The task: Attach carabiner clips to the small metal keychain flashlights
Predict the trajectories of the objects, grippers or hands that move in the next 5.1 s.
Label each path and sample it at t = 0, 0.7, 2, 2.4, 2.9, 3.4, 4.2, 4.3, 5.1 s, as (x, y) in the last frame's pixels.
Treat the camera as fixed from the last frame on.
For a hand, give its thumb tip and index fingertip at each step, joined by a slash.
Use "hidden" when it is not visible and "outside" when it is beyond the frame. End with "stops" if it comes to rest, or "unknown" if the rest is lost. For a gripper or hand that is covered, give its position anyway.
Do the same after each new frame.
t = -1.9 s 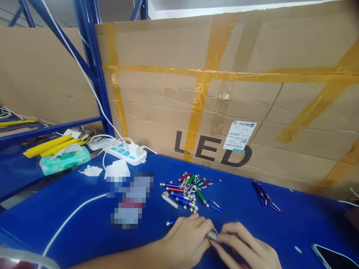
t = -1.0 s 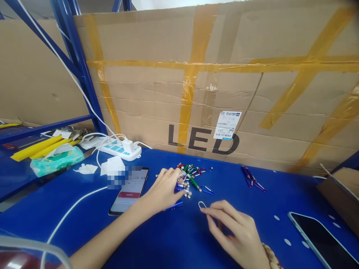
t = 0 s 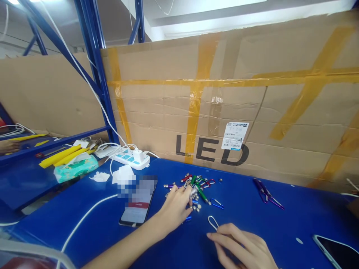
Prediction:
silver mini flashlight: (192, 192) (188, 191) (196, 203) (210, 223) (209, 226) (201, 215) (172, 182) (172, 181) (197, 204)
left hand: (189, 207)/(192, 199) (190, 210)/(191, 196) (219, 220)/(203, 211) (222, 241)/(213, 235) (222, 248)/(214, 238) (207, 225)/(199, 220) (174, 198)/(173, 189) (175, 196)/(173, 188) (219, 235)/(202, 217)
right hand: (224, 238)/(210, 236) (214, 239)/(203, 238) (227, 225)/(219, 219) (231, 226)/(224, 221) (224, 229)/(219, 229) (219, 226)/(214, 221) (225, 222)/(218, 216) (224, 223)/(217, 216) (226, 230)/(217, 223)

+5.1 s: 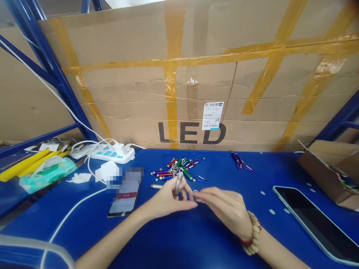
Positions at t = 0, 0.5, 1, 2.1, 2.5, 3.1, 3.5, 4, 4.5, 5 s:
silver mini flashlight: (178, 184) (190, 200) (188, 198) (190, 193) (192, 195) (196, 206) (194, 204) (188, 193) (177, 186) (183, 191)
small metal flashlight end cap: (204, 158) (204, 158) (204, 158) (204, 163) (198, 193) (201, 204) (199, 202) (193, 190) hidden hidden
left hand: (199, 205)/(184, 193) (202, 220)/(196, 208) (194, 207)/(193, 203) (191, 193)/(189, 204) (194, 196)/(194, 202) (196, 207)/(193, 213) (196, 205)/(192, 211) (191, 193)/(188, 198) (189, 185)/(181, 190) (191, 191)/(186, 196)
right hand: (204, 199)/(196, 195) (203, 199)/(197, 197) (197, 198)/(193, 194) (205, 165)/(202, 164) (198, 193)/(200, 193) (203, 200)/(204, 210) (199, 200)/(204, 216) (199, 196)/(199, 198) (200, 196)/(199, 199) (194, 204)/(187, 194)

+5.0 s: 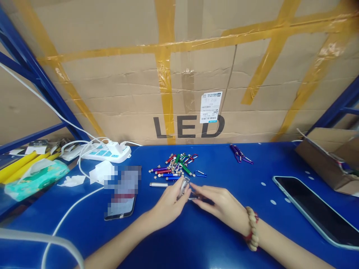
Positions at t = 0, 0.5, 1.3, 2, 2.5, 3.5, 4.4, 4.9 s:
silver mini flashlight: (183, 188) (185, 192) (189, 203) (181, 188) (179, 183) (181, 185) stops
silver carabiner clip: (194, 197) (195, 197) (197, 192) (190, 203) (190, 206) (198, 186) (198, 189) (197, 195)
left hand: (191, 188)/(186, 194) (192, 191)/(187, 198) (202, 207)/(187, 216) (195, 188)/(186, 195) (191, 184)/(183, 187) (196, 183)/(188, 191) (192, 184)/(188, 195) (192, 186)/(187, 194)
right hand: (195, 202)/(188, 192) (195, 198)/(195, 203) (202, 195)/(194, 191) (198, 195)/(190, 181) (194, 205)/(190, 205) (197, 191)/(194, 178) (202, 189)/(192, 185) (200, 202)/(189, 190)

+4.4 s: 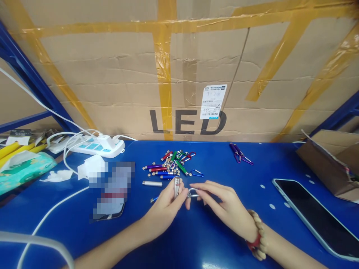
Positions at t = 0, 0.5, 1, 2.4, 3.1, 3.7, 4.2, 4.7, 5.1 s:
silver mini flashlight: (177, 188) (176, 188) (179, 194) (185, 200) (183, 196) (182, 193) (186, 201) (183, 198) (179, 194)
silver carabiner clip: (194, 193) (193, 200) (194, 204) (194, 212) (191, 202) (191, 196) (196, 206) (194, 196) (193, 193)
left hand: (187, 186)/(182, 198) (188, 187)/(181, 196) (189, 195)/(182, 201) (187, 202)/(184, 206) (190, 202)/(183, 202) (186, 196)/(182, 199) (190, 203)/(185, 208) (189, 197)/(183, 203) (189, 199)/(181, 199)
right hand: (199, 192)/(188, 187) (195, 206)/(184, 192) (194, 208)/(189, 207) (191, 215)/(191, 214) (193, 210)/(189, 204) (195, 203)/(187, 188) (194, 209)/(195, 210) (199, 199)/(194, 199) (200, 199)/(191, 198)

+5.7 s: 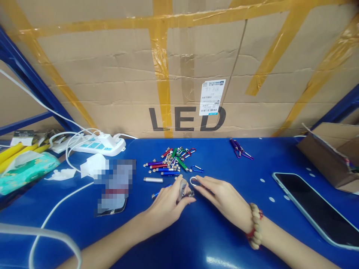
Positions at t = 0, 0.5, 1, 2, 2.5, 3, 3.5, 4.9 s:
silver mini flashlight: (182, 189) (181, 192) (192, 200) (192, 203) (182, 187) (181, 186) (180, 185) (171, 178)
silver carabiner clip: (195, 182) (196, 184) (196, 184) (196, 184) (196, 186) (196, 190) (191, 197) (182, 192)
small metal flashlight end cap: (190, 194) (193, 198) (196, 195) (196, 200) (187, 181) (186, 179) (184, 177) (175, 169)
left hand: (191, 196)/(184, 194) (196, 200)/(188, 199) (196, 200)/(197, 209) (195, 206)/(189, 210) (188, 187)/(183, 193) unknown
right hand: (197, 186)/(192, 186) (200, 199)/(191, 197) (198, 191)/(196, 193) (197, 198)/(204, 212) (197, 186)/(200, 191) (195, 191)/(193, 186) (194, 202)/(187, 192) (184, 194)/(183, 191)

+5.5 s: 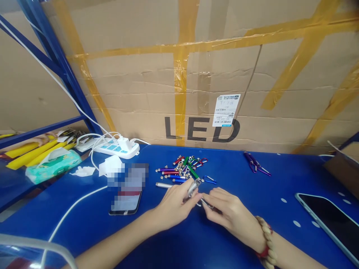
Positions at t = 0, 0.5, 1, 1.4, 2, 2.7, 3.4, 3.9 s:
silver mini flashlight: (192, 188) (202, 203) (196, 199) (199, 203) (231, 174) hidden hidden (256, 161)
silver carabiner clip: (201, 203) (209, 196) (203, 191) (215, 201) (245, 164) hidden hidden (271, 169)
small metal flashlight end cap: (198, 182) (207, 200) (201, 197) (204, 201) hidden hidden hidden hidden
left hand: (200, 194)/(192, 198) (210, 207)/(202, 218) (206, 202)/(193, 210) (211, 208)/(206, 217) (202, 184)/(197, 187) (208, 193)/(205, 202) (184, 174)/(181, 175) (181, 199)/(177, 196)
right hand: (203, 202)/(205, 210) (212, 200)/(208, 193) (210, 204)/(200, 184) (206, 206)/(205, 199) (234, 161)/(230, 162) (268, 163)/(258, 161) (256, 165)/(245, 161) (216, 185)/(209, 186)

